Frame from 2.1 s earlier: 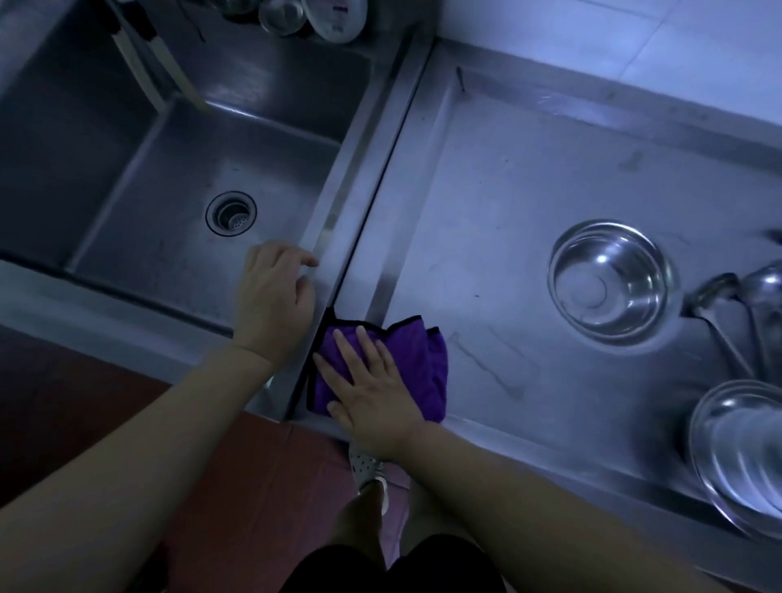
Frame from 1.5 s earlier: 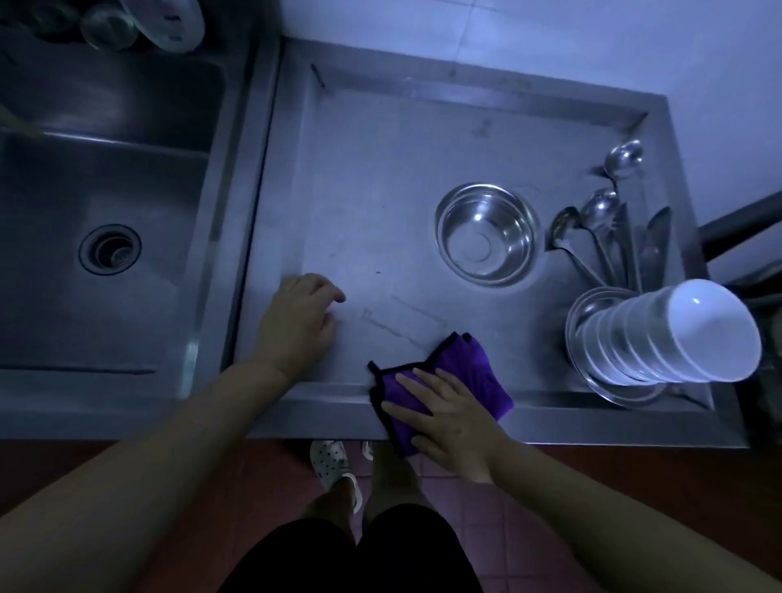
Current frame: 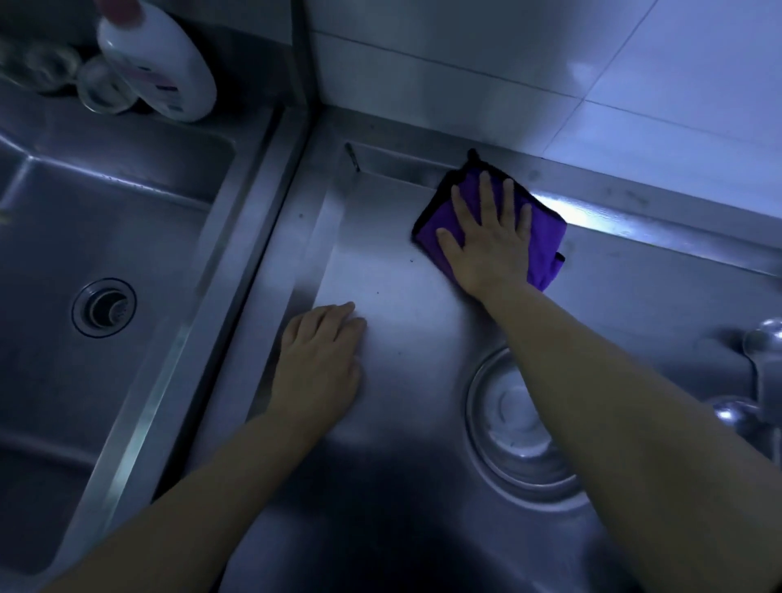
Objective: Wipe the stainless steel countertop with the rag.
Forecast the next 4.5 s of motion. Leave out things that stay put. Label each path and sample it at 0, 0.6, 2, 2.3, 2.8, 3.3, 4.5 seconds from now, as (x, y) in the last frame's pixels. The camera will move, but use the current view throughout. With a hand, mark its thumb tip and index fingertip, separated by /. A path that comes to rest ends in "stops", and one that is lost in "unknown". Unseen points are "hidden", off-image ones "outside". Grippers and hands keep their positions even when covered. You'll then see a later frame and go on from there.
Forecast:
purple rag with black trim: (489, 227) (419, 398) (454, 581) stops
stack of white bowls in a steel basin: outside outside outside outside outside outside (421, 328)
left hand: (346, 363)/(354, 330) (307, 448)/(321, 407) outside outside outside outside (350, 328)/(340, 312)
right hand: (441, 231)/(459, 189) (362, 421)/(379, 361) outside outside outside outside (483, 338)/(486, 342)

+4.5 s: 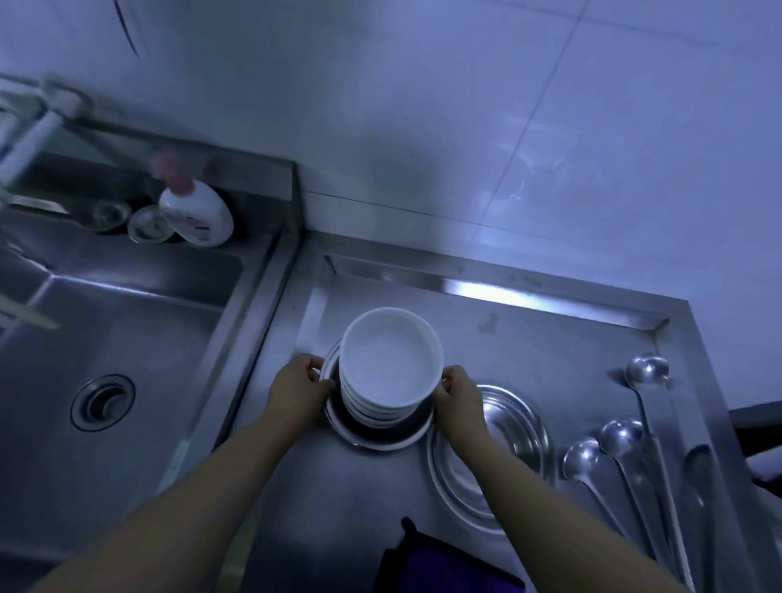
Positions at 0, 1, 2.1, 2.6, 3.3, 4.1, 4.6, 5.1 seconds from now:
purple rag with black trim: (446, 570) hidden (409, 588) (417, 382) (539, 348) (394, 480) (542, 552) outside
stack of white bowls in a steel basin: (386, 379) (362, 283) (351, 279) stops
left hand: (334, 383)/(326, 372) (301, 297)/(305, 279) (318, 543)/(317, 516) (366, 451)/(363, 417) (406, 426)/(395, 368) (356, 472)/(355, 446) outside/(454, 555) outside
right hand: (432, 382)/(434, 386) (400, 285)/(398, 289) outside (377, 393)/(388, 353) (501, 328)/(532, 312) (366, 535)/(358, 480) outside/(516, 538) outside/(506, 587)

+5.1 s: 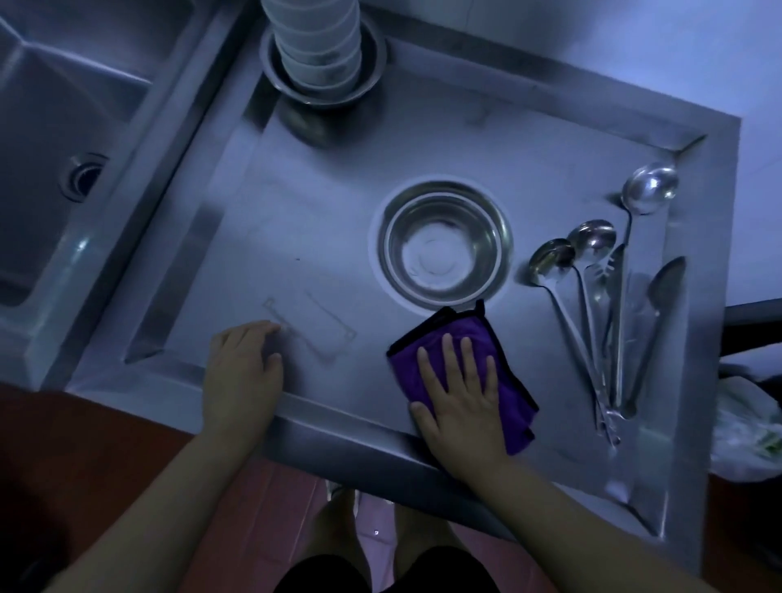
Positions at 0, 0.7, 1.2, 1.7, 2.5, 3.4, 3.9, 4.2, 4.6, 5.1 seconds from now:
purple rag with black trim: (462, 379) (326, 380) (516, 458) (324, 398) (530, 462) (550, 452) stops
bunch of steel ladles and utensils: (605, 306) (605, 306) (605, 306) (605, 306) (605, 306) (616, 285) (624, 256) (627, 245) (624, 241) (626, 248)
left hand: (268, 364)/(270, 332) (201, 379)/(203, 350) (219, 379)/(227, 346) (165, 407)/(175, 378) (404, 412)/(424, 384) (609, 338)/(597, 342) (620, 284)/(610, 265) (628, 256)/(601, 263) (623, 276)/(604, 274) (611, 270)/(612, 275)
right hand: (416, 402)/(425, 351) (276, 424)/(262, 383) (451, 496)/(458, 453) (239, 446)/(259, 393) (511, 515)/(511, 473) (635, 383)/(669, 356) (641, 302)/(680, 277) (676, 285)/(682, 259) (701, 309)/(697, 281) (700, 351)/(681, 329)

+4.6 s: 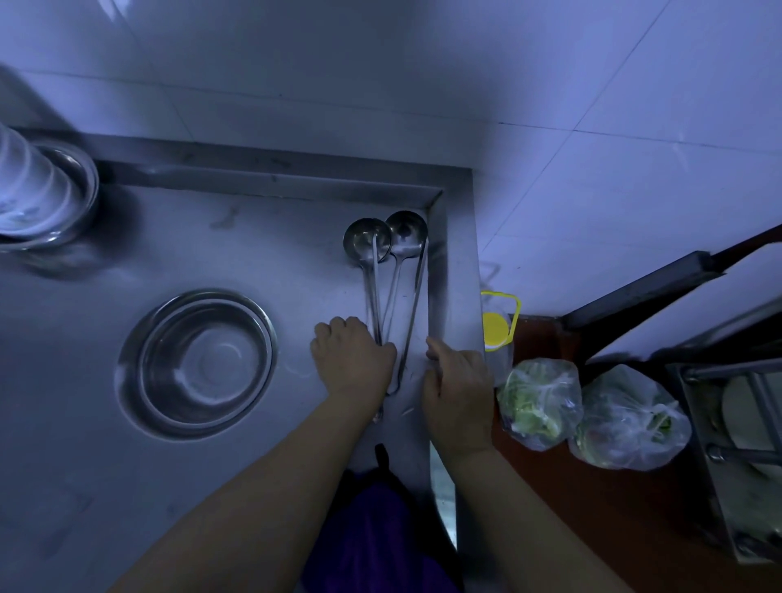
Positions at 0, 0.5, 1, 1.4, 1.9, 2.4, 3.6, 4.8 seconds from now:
purple rag with black trim: (379, 538) (379, 538) (369, 517) (349, 475) (340, 365) (264, 241) (381, 389) (359, 360)
bunch of steel ladles and utensils: (389, 303) (385, 313) (325, 347) (170, 371) (158, 329) (144, 285) (173, 356) (20, 403)
left hand: (382, 345)/(362, 348) (365, 344)/(354, 353) (295, 401)/(282, 414) (131, 435)/(118, 453) (127, 389)/(116, 402) (125, 339)/(112, 349) (127, 430)/(104, 446) outside
right hand: (437, 371)/(430, 341) (429, 423)/(413, 402) (310, 578)/(305, 506) (262, 535)/(281, 466) (251, 389)/(268, 332) (193, 261)/(189, 220) (299, 409)/(327, 359) (268, 382)/(292, 334)

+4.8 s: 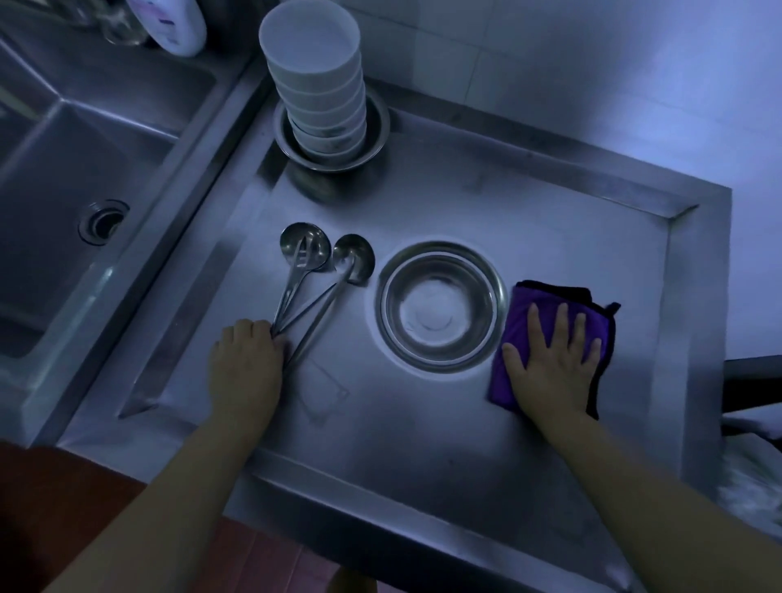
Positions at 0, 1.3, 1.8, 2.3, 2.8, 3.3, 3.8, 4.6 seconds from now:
purple rag with black trim: (552, 348) (618, 378) (623, 414) (673, 256) (664, 416) outside (440, 541) (465, 373)
left hand: (271, 341)/(258, 351) (527, 362)/(532, 304) (530, 339)/(529, 306) (528, 334)/(522, 329) (534, 334)/(528, 330) (482, 388)/(492, 350) (350, 392)/(359, 349) (389, 381)/(406, 324)
right hand: (507, 344)/(536, 308) (576, 379)/(595, 334) (588, 420)/(601, 373) (638, 254)/(654, 222) (633, 427)/(644, 384) outside/(612, 571) (378, 560)/(402, 519) (432, 356)/(436, 344)

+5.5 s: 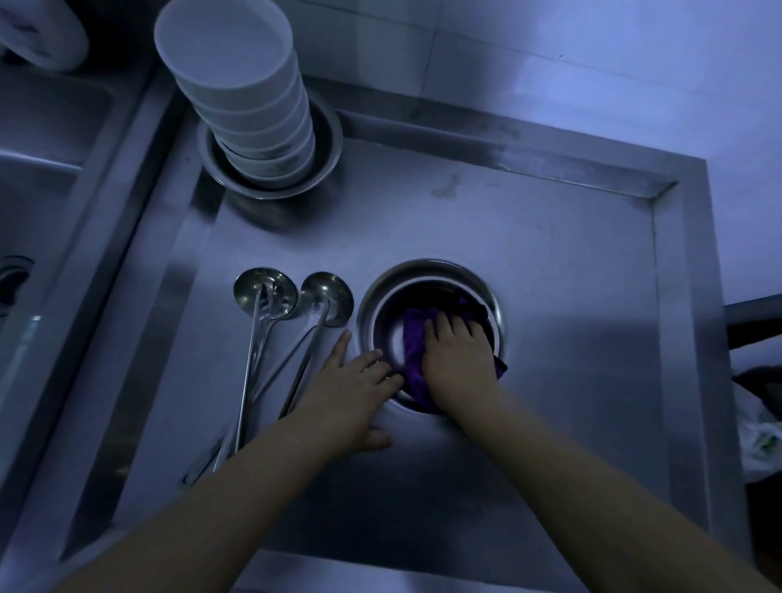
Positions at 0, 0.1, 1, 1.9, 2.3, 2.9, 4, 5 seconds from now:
purple rag with black trim: (447, 348) (448, 354) (458, 347) (545, 360) (467, 220) (473, 231) (381, 442) (523, 584)
left hand: (394, 432)/(406, 365) (395, 428)/(406, 368) (404, 411)/(408, 366) (401, 406)/(409, 351) (376, 373)/(381, 329) (378, 389)/(381, 356) (192, 511)/(198, 469) outside/(385, 557)
right hand: (425, 349)/(430, 313) (421, 353)/(429, 327) (438, 358)/(451, 332) (530, 370)/(540, 330) (428, 225)/(452, 185) (442, 236)/(453, 192) (341, 436)/(377, 385) (492, 578)/(533, 520)

